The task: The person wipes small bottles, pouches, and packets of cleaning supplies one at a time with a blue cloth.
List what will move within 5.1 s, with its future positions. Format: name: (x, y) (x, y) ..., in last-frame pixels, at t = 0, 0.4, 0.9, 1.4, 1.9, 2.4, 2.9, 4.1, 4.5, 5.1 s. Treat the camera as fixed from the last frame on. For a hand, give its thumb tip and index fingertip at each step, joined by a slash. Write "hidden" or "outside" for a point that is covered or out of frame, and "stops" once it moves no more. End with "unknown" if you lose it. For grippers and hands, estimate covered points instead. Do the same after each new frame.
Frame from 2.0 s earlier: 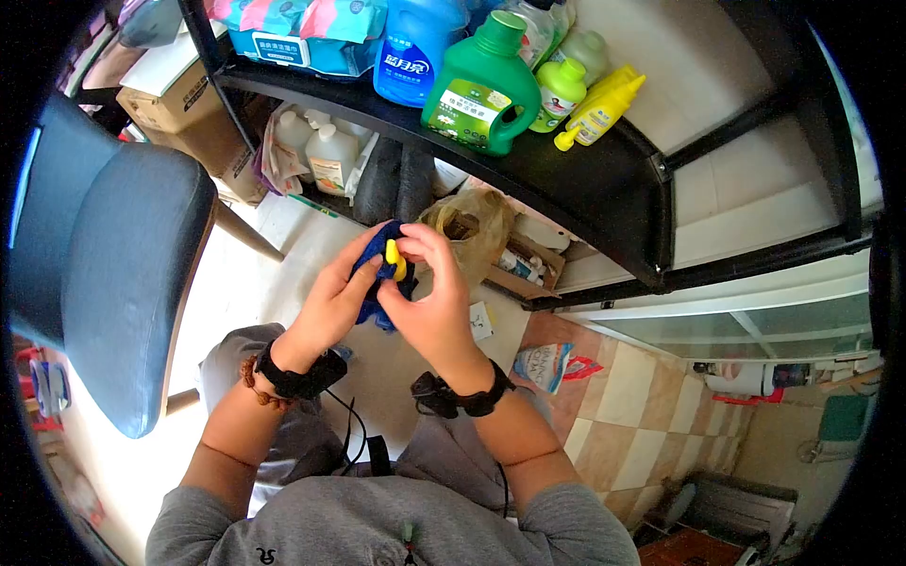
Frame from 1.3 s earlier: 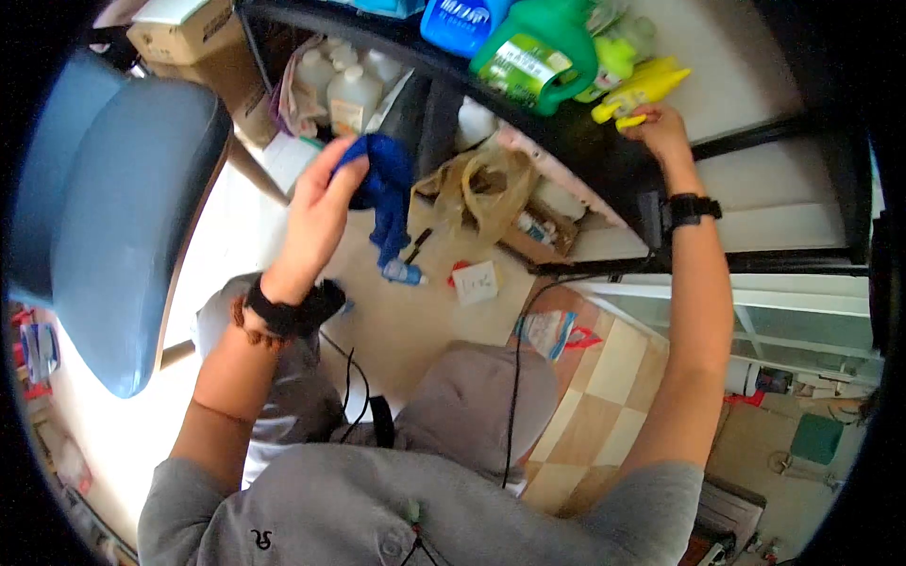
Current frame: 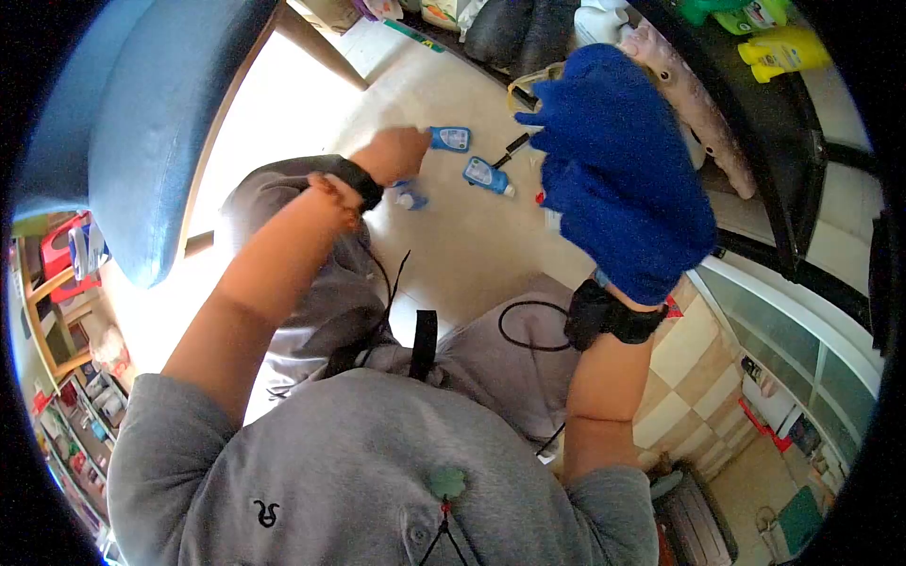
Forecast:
blue cloth: (623, 170) (722, 207) (537, 191) (564, 216) (576, 187) (591, 182) (553, 219) (532, 220) (586, 192) (588, 204)
small blue bottle with white cap: hidden hidden (521, 121) (519, 182) (541, 118) (588, 141) (576, 111) (509, 76) (507, 57) (497, 137)
left hand: (412, 154)/(421, 139) (401, 179)/(405, 168) (539, 122)/(528, 93) (539, 158)/(550, 123) (505, 84)/(545, 79) (576, 178)/(572, 122) (586, 173)/(593, 71) (554, 89)/(540, 14) (516, 23)/(553, 49) (534, 99)/(545, 135)
right hand: (577, 161)/(571, 104) (694, 196)/(709, 133) (493, 174)/(509, 111) (462, 218)/(488, 119) (505, 150)/(570, 98) (552, 154)/(570, 109) (488, 154)/(537, 98) (466, 194)/(493, 131) (543, 167)/(555, 126) (510, 220)/(522, 162)

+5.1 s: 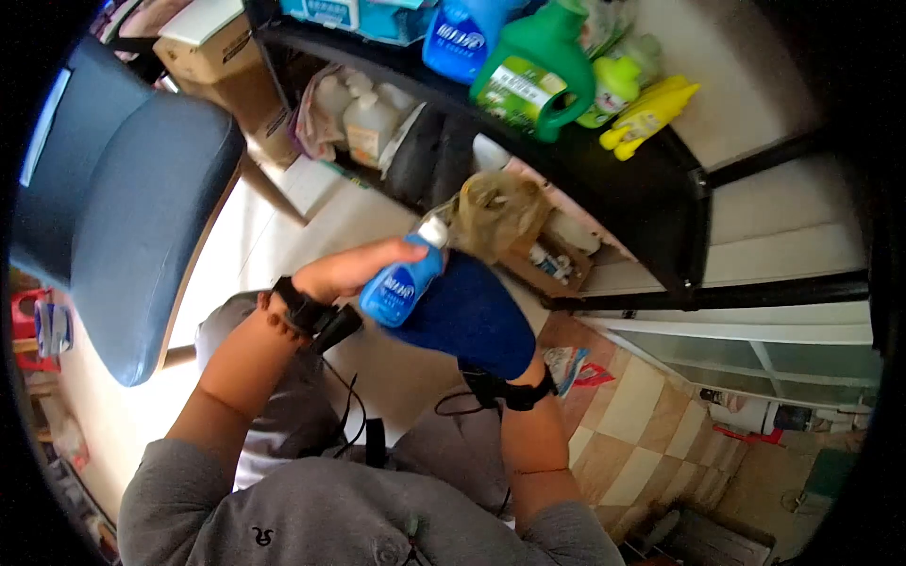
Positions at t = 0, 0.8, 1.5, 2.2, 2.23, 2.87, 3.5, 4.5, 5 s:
blue cloth: (470, 314) (340, 238) (342, 264) (394, 278) (408, 275) (439, 276) (545, 311) (456, 308) (442, 295)
small blue bottle with white cap: (402, 279) (429, 253) (591, 117) (584, 123) stops
small blue bottle with white cap: hidden hidden hidden hidden hidden hidden (380, 272) (427, 295) (404, 294)
left hand: (424, 247)/(440, 268) (445, 280)/(447, 216) (420, 293)/(454, 237) (428, 264)/(440, 236) (433, 286)/(450, 259) (451, 366)/(478, 344) (362, 284)/(363, 262) (437, 307)/(432, 282) (410, 306)/(407, 276)
right hand: (417, 335)/(421, 294) (416, 288)/(456, 229) (563, 142)/(582, 113) (437, 293)/(432, 285) (430, 291)/(420, 284) (468, 273)/(459, 237) (533, 299)/(529, 268) (409, 314)/(420, 281) (399, 295)/(406, 281)

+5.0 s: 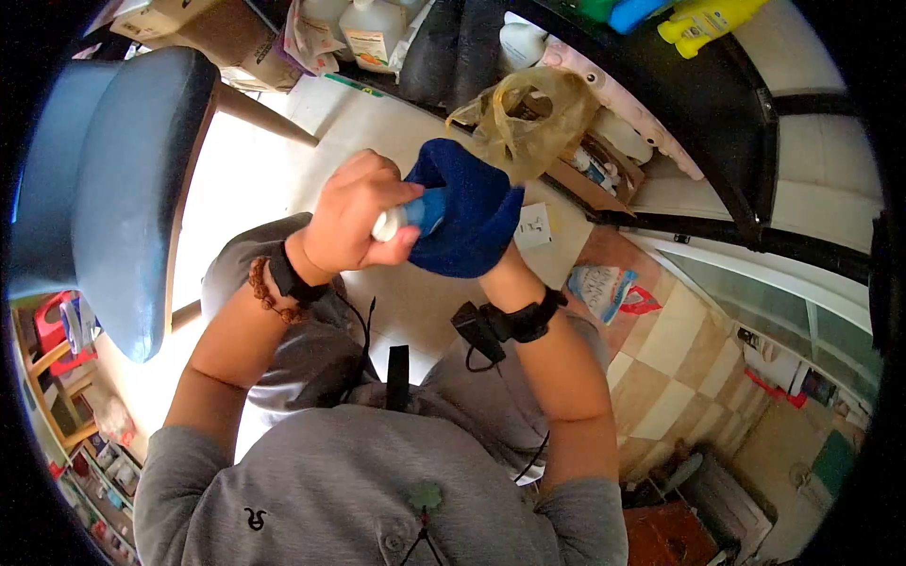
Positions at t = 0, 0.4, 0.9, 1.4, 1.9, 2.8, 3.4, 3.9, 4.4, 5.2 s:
blue cloth: (467, 212) (502, 200) (488, 215) (519, 206) (491, 210) (507, 219) (486, 177) (465, 202) (407, 249) (438, 202)
small blue bottle with white cap: (415, 215) (436, 159) (452, 160) (480, 232) (457, 197) (461, 204) (403, 154) (398, 149) (447, 172) (712, 109)
left hand: (422, 231)/(415, 191) (440, 175)/(426, 129) (442, 167)/(468, 150) (491, 248)/(469, 242) (469, 220)/(456, 195) (466, 228)/(456, 174) (381, 130)/(402, 128) (370, 117)/(407, 121) (429, 140)/(458, 136) (445, 221)/(470, 166)
right hand: (410, 215)/(418, 196) (442, 191)/(452, 162) (420, 213)/(440, 163) (464, 204)/(470, 185) (459, 186)/(458, 169) (426, 221)/(435, 174) (416, 208)/(425, 177) (439, 178)/(442, 161) (476, 160)/(480, 150) (701, 112)/(760, 92)

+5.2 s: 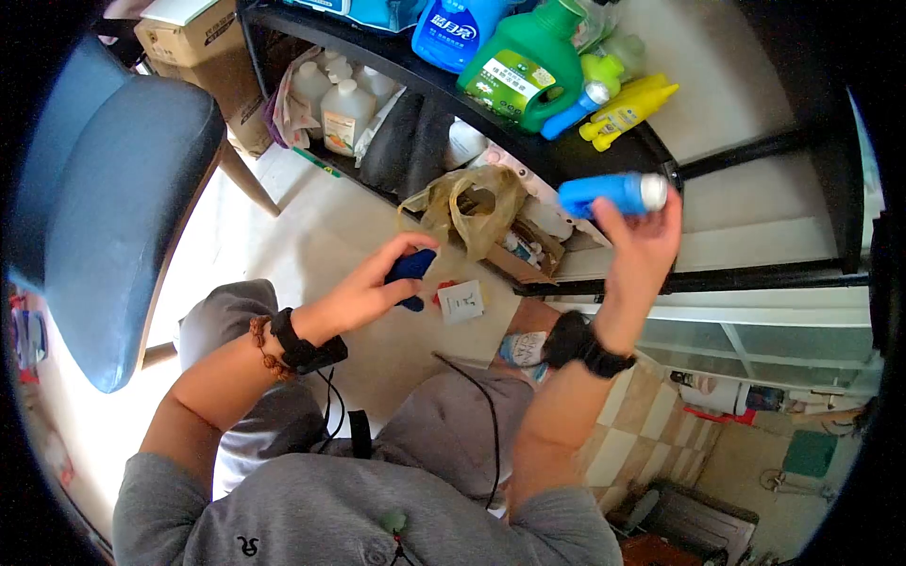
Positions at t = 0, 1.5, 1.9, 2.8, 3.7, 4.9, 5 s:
blue cloth: (411, 272) (378, 264) (500, 252) (427, 270) (444, 292) (431, 300) (428, 294)
small blue bottle with white cap: (609, 195) (586, 126) stops
small blue bottle with white cap: (328, 315) (328, 315) (328, 315) hidden (437, 252) (425, 266) (413, 256)
left hand: (415, 286)/(435, 245) (435, 360)/(457, 349) (357, 273)/(362, 250) (401, 230)/(396, 225) (411, 229)/(423, 218) (416, 244)/(422, 216) (404, 224)/(406, 190)
right hand: (597, 200)/(646, 176) (367, 270)/(359, 247) (468, 245)/(461, 210) (407, 261)/(409, 239) (395, 278)/(407, 259) (375, 289)/(391, 250) (376, 288)/(388, 240)

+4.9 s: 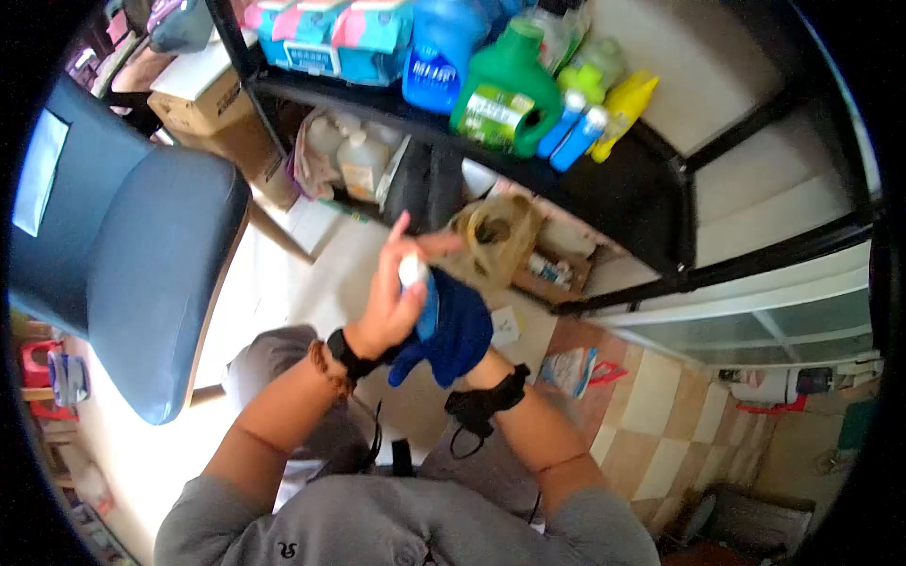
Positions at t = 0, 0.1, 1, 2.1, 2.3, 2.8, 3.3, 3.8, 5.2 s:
blue cloth: (453, 328) (447, 323) (496, 291) (497, 287) (443, 317) (394, 257) (424, 326) (423, 299) (548, 301)
small blue bottle with white cap: (423, 297) (412, 288) (456, 300) (435, 283) (419, 257) (439, 265) (631, 173) (598, 154) (595, 159)
left hand: (424, 279)/(427, 253) (412, 262)/(411, 232) (460, 310)/(460, 293) (422, 247)/(453, 261) (400, 230)/(434, 243) (430, 275)/(437, 244) (435, 309)/(457, 273) (423, 295)/(442, 267) (417, 325)/(427, 311)
right hand: (400, 323)/(411, 286) (399, 322)/(406, 277) (448, 287)/(451, 270) (473, 288)/(474, 290) (480, 269)/(481, 250) (439, 289)/(450, 239) (619, 161)/(650, 163) (577, 165)/(613, 136) (514, 285)/(510, 270)

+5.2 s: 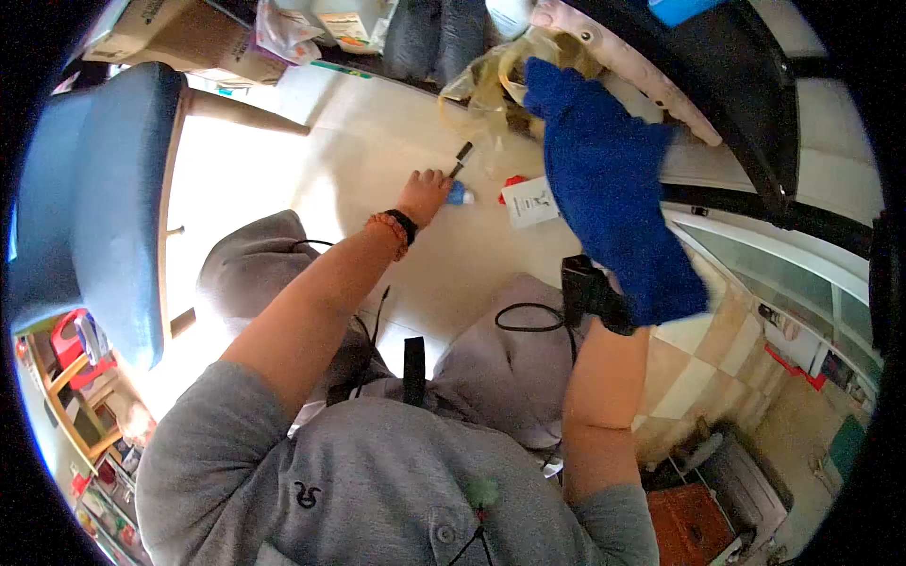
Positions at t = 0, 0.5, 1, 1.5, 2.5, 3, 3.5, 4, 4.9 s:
blue cloth: (612, 191) (583, 185) (461, 228) (493, 140) (478, 176) (436, 187) (446, 183) (478, 190) (558, 254)
small blue bottle with white cap: (453, 192) (428, 177) (428, 129) (427, 187) (400, 155) (352, 144) (343, 142) (372, 165) (407, 209)
left hand: (433, 196)/(446, 179) (435, 192)/(426, 176) (421, 167)/(427, 135) (388, 154)/(463, 188) (379, 107)/(412, 111) (301, 127)/(349, 117) (280, 132)/(332, 110) (388, 201)/(393, 106) (414, 189)/(450, 174)
right hand: (558, 157)/(553, 132) (536, 132)/(526, 127) (412, 163)/(451, 110) (457, 87)/(430, 90) (415, 104)/(428, 95) (374, 171)/(374, 120) (378, 164)/(375, 116) (414, 218)/(404, 154) (445, 190)/(450, 186)

